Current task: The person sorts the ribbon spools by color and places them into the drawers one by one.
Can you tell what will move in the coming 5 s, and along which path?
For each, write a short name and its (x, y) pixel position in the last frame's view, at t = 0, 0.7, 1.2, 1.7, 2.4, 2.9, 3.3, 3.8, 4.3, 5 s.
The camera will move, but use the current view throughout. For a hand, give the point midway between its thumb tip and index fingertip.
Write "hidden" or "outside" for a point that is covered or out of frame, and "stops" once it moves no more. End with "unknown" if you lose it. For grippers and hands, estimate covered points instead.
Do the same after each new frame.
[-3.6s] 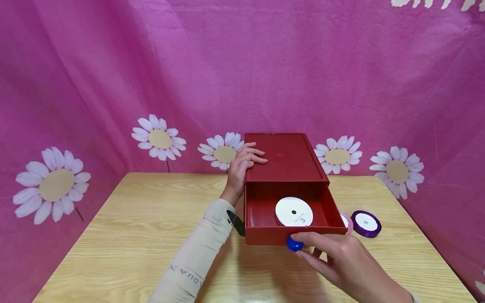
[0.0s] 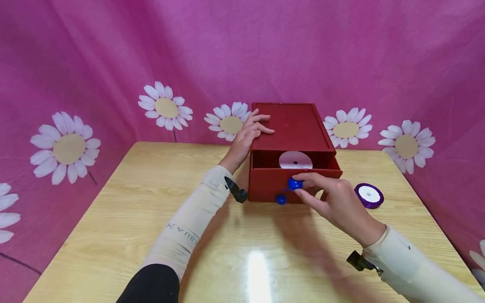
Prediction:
red top drawer with blue knob: (294, 172) (295, 172) (294, 169) (294, 167) (293, 163) stops
right hand: (296, 188) (296, 185) (295, 181) (295, 178) (295, 171) (294, 169) (293, 167) (296, 169) (297, 185) (288, 188)

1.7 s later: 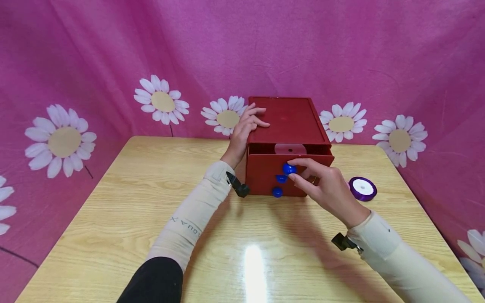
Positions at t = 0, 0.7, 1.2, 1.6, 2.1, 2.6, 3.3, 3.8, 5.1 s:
right hand: (290, 172) (290, 164) (290, 162) (289, 161) (291, 162) (292, 179) (283, 182) (283, 182) (285, 187)

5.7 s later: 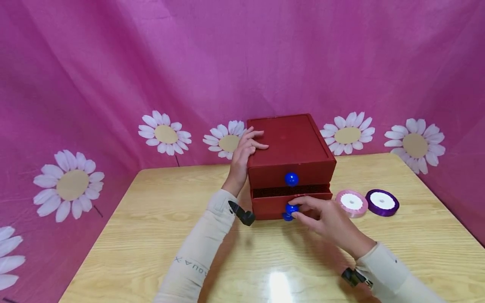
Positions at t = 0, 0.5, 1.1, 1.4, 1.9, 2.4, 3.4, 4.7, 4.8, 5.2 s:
red middle drawer with blue knob: (290, 201) (291, 204) (292, 207) (293, 210) (293, 213) (296, 218) (297, 221) stops
right hand: (292, 209) (293, 213) (294, 221) (296, 225) (296, 231) (300, 241) (300, 252) (340, 201) (340, 199) (337, 193)

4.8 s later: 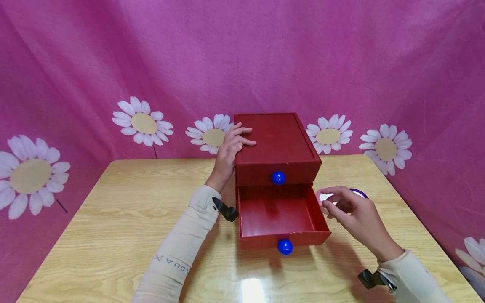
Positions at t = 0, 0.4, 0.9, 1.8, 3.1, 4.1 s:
pink ribbon spool: (329, 200) (329, 200) (329, 200) (328, 201) (325, 198) (338, 196)
right hand: (323, 198) (319, 192) (317, 193) (316, 198) (317, 197) (331, 192)

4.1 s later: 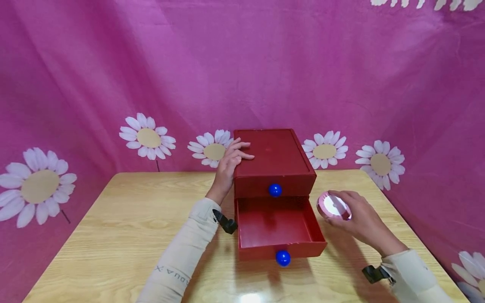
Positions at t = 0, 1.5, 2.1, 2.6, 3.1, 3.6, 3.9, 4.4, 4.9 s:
pink ribbon spool: (334, 207) (293, 215) (281, 221) (273, 224) (272, 224) (271, 223) (269, 223) (269, 218) (269, 218)
right hand: (327, 204) (290, 216) (279, 220) (271, 222) (271, 223) (269, 221) (270, 218) (274, 223) (282, 239)

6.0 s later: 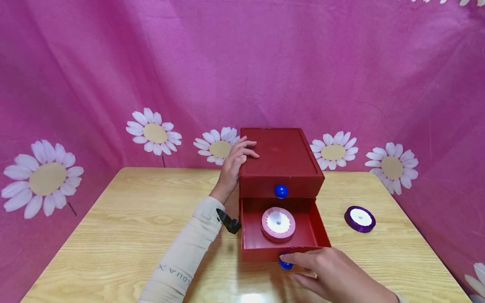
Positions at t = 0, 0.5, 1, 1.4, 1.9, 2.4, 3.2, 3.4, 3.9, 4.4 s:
red middle drawer with blue knob: (283, 233) (283, 233) (284, 230) (282, 227) (282, 225) (280, 219) (277, 213) (277, 212) stops
right hand: (284, 271) (281, 265) (279, 258) (278, 251) (279, 244) (278, 232) (276, 217) (275, 215) stops

